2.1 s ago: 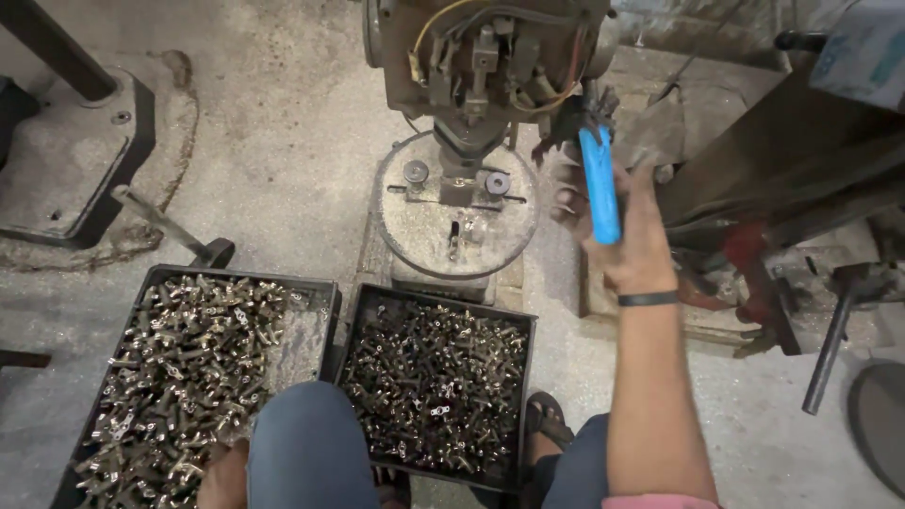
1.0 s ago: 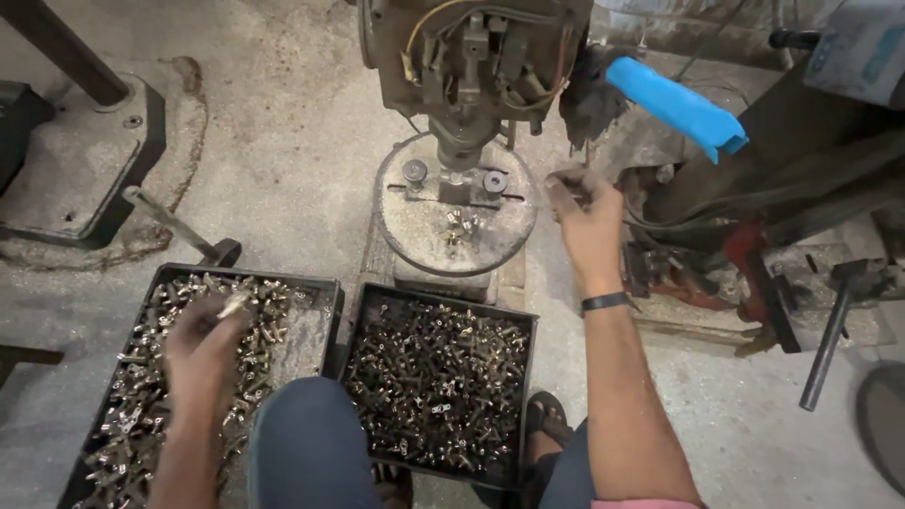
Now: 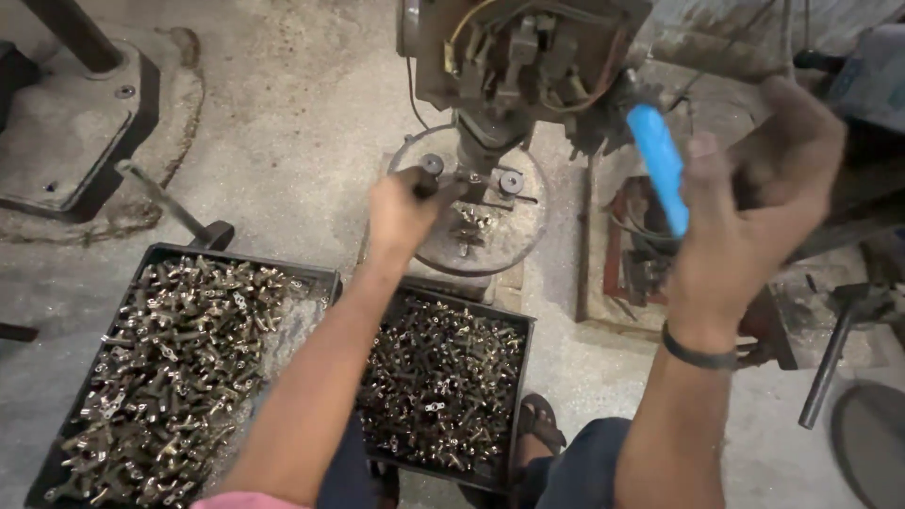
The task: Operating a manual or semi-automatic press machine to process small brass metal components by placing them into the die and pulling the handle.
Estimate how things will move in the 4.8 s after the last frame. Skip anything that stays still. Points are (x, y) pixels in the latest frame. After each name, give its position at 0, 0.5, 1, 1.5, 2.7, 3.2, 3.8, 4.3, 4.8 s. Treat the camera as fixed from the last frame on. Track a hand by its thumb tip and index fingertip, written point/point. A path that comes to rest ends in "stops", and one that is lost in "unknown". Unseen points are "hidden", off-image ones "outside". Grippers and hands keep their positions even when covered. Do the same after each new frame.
blue press handle: (660, 167) (611, 159) (737, 143) (737, 143) (654, 146) (624, 171) (614, 186) (720, 110) (720, 110)
small brass component: (475, 178) (475, 178) (475, 178) (466, 218) hidden hidden hidden hidden hidden
small brass component: hidden hidden hidden (225, 372) (472, 175) (472, 175) (472, 175) (482, 176) hidden
left hand: (455, 191)/(430, 193) (228, 434)/(220, 425) (209, 443)/(210, 434) (227, 380)/(212, 377) (409, 251)/(408, 229) (407, 234)/(404, 211) (215, 457)/(214, 448) (201, 457)/(198, 450) (307, 251)/(303, 238)
right hand: (683, 130)/(762, 97) (570, 165)/(610, 143) (514, 197)/(514, 177) (482, 229)/(489, 219) (652, 148)/(700, 92) (591, 186)/(624, 147) (613, 177)/(578, 163) (476, 193)/(492, 184) (530, 203)/(534, 197)

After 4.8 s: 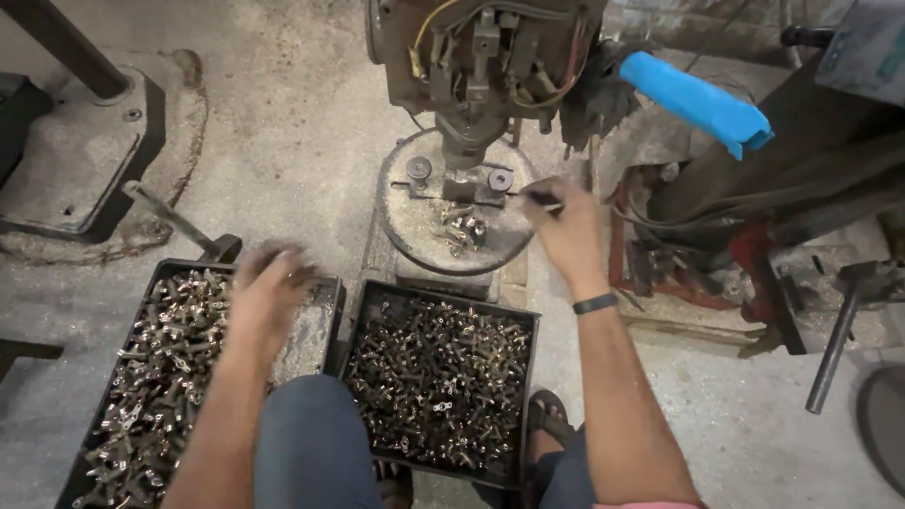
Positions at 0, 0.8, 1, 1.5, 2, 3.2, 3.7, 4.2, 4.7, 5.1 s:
blue press handle: (694, 102) (694, 102) (694, 102) (604, 155) (607, 185) (654, 152) (604, 164) (602, 183) (656, 159) (656, 159)
small brass component: (301, 274) (453, 191) (461, 180) (463, 178) (463, 178) hidden hidden hidden hidden hidden
left hand: (302, 262)/(298, 249) (448, 215)/(447, 193) (452, 196)/(440, 185) (320, 285)/(304, 279) (237, 452)/(236, 441) (437, 206)/(429, 190) (357, 240)/(348, 240) (231, 424)/(223, 415) (253, 430)/(263, 433) (270, 426)/(270, 422)
right hand: (518, 204)/(522, 197) (572, 175)/(571, 168) (662, 138)/(679, 122) (573, 152)/(667, 103) (613, 154)/(578, 159) (773, 125)/(771, 130) (573, 178)/(605, 150) (617, 160)/(569, 161) (470, 209)/(481, 198) (441, 244)/(455, 202)

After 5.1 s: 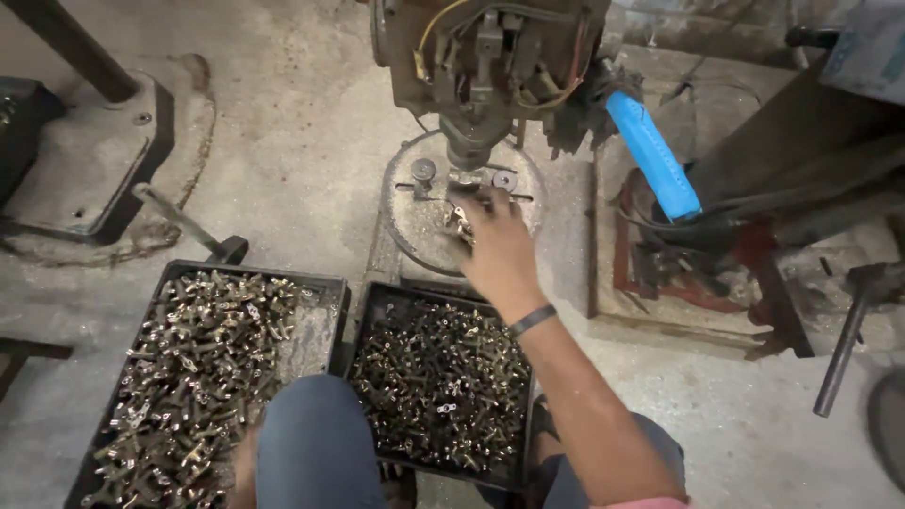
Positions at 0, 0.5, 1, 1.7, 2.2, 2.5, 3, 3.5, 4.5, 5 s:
blue press handle: (653, 156) (653, 156) (653, 156) (583, 155) (586, 173) (650, 127) (650, 127) (650, 127) (586, 147) (654, 131)
small brass component: hidden (246, 327) (459, 184) (458, 176) (458, 176) (457, 173) (480, 220) hidden hidden hidden
small brass component: hidden hidden hidden hidden hidden hidden hidden (409, 217) (465, 175) (465, 175)
left hand: (273, 424)/(273, 420) (252, 342)/(250, 331) (452, 202)/(437, 190) (298, 311)/(283, 310) (233, 442)/(229, 436) (232, 458)/(229, 449) (236, 440)/(234, 426) (393, 229)/(391, 215) (206, 397)/(184, 385) (184, 400)/(182, 399)
right hand: (441, 239)/(454, 198) (522, 216)/(520, 194) (769, 118)/(770, 118) (565, 166)/(595, 135) (606, 163)/(568, 161) (471, 202)/(477, 178) (505, 211)/(509, 196) (620, 158)/(625, 151) (557, 166)/(578, 142) (481, 201)/(488, 180)

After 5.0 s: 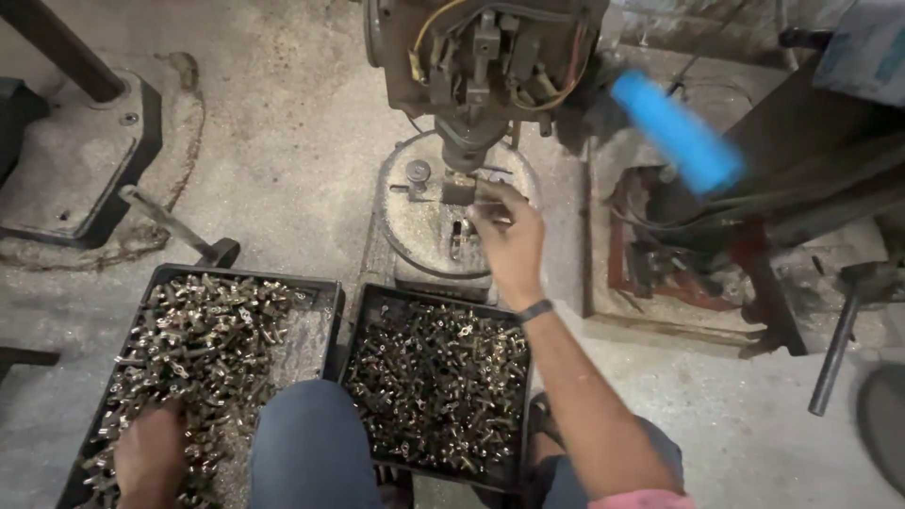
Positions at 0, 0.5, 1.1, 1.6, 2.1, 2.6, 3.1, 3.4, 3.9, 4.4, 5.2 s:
blue press handle: (677, 133) (677, 133) (677, 133) (595, 154) (605, 180) (650, 154) (650, 154) (650, 154) (609, 157) (590, 156) (646, 149)
small brass component: (461, 181) (463, 178) (463, 200) (463, 219) (463, 219) hidden hidden hidden hidden hidden hidden
small brass component: hidden (271, 294) (453, 179) (459, 176) (459, 176) (461, 191) (464, 214) hidden hidden hidden hidden
small brass component: hidden hidden hidden hidden hidden hidden (232, 343) (424, 218) (462, 176) (462, 176) (452, 216)
left hand: (176, 410)/(174, 409) (278, 310)/(270, 290) (446, 196)/(432, 185) (256, 331)/(225, 320) (182, 421)/(175, 420) (194, 429)/(190, 418) (229, 350)/(219, 336) (409, 240)/(409, 224) (405, 216)/(390, 212) (229, 441)/(229, 428) (291, 289)/(294, 275)
right hand: (477, 207)/(484, 186) (460, 193)/(478, 188) (642, 155)/(660, 137) (561, 160)/(596, 129) (581, 163)/(548, 156) (469, 214)/(474, 204) (539, 192)/(540, 185) (651, 158)/(653, 153) (577, 170)/(607, 140) (567, 168)/(564, 147) (470, 235)/(477, 213)

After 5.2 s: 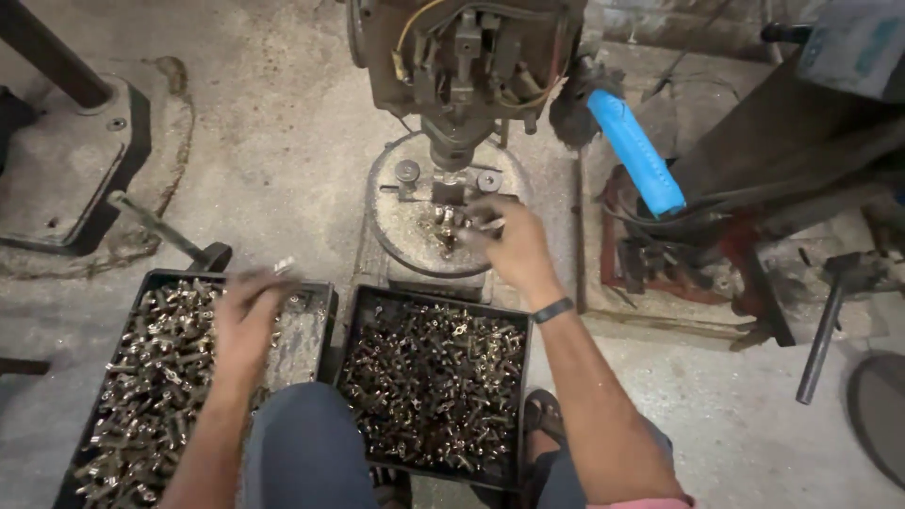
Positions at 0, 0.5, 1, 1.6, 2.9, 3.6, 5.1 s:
blue press handle: (635, 153) (635, 153) (584, 157) (685, 102) (685, 102) (611, 153) (630, 158)
small brass component: (281, 267) (455, 172) (458, 177) (452, 180) hidden hidden hidden
small brass component: hidden hidden hidden hidden (295, 290) (451, 243) (451, 243)
left hand: (287, 291)/(290, 277) (450, 183)/(428, 179) (240, 426)/(227, 409) (245, 458)/(242, 440) (286, 293)/(286, 275) (396, 217)/(382, 218) (235, 375)/(226, 379)
right hand: (466, 236)/(473, 214) (719, 121)/(749, 86) (549, 169)/(569, 144) (460, 201)/(468, 177) (534, 201)/(534, 187) (577, 167)/(612, 127) (508, 207)/(508, 198)

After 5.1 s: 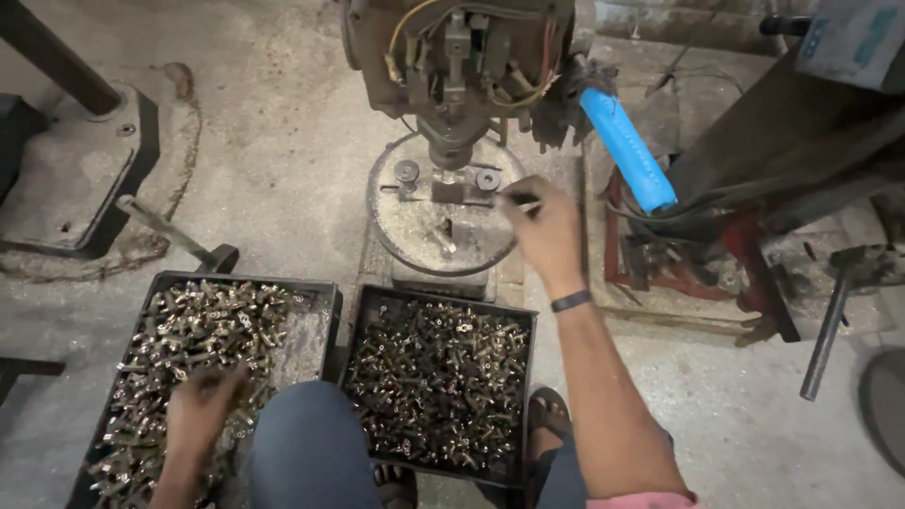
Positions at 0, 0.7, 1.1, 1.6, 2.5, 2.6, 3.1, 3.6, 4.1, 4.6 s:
blue press handle: (628, 151) (636, 144) (608, 146) (581, 151) (679, 96) (679, 96) (593, 152) (583, 153) (636, 152) (636, 152)
small brass component: (238, 373) (450, 174) (459, 221) (459, 221) (459, 221) (459, 221) (459, 221) (459, 221) hidden hidden
small brass component: hidden hidden hidden hidden (403, 228) (434, 210) (456, 172) (456, 172) (459, 180) hidden
small brass component: hidden hidden hidden hidden hidden hidden hidden hidden (228, 385) (441, 194)
left hand: (242, 373)/(234, 376) (435, 197)/(436, 183) (404, 211)/(389, 203) (239, 451)/(236, 443) (390, 241)/(387, 223) (428, 222)/(424, 200) (339, 257)/(334, 255) (235, 458)/(233, 443) (242, 393)/(219, 381) (426, 218)/(424, 201)
right hand: (506, 203)/(506, 194) (663, 139)/(664, 132) (574, 159)/(610, 123) (551, 167)/(559, 149) (516, 203)/(514, 184) (602, 156)/(611, 143) (574, 172)/(624, 134) (569, 159)/(585, 131) (463, 195)/(472, 178) (644, 144)/(647, 141)

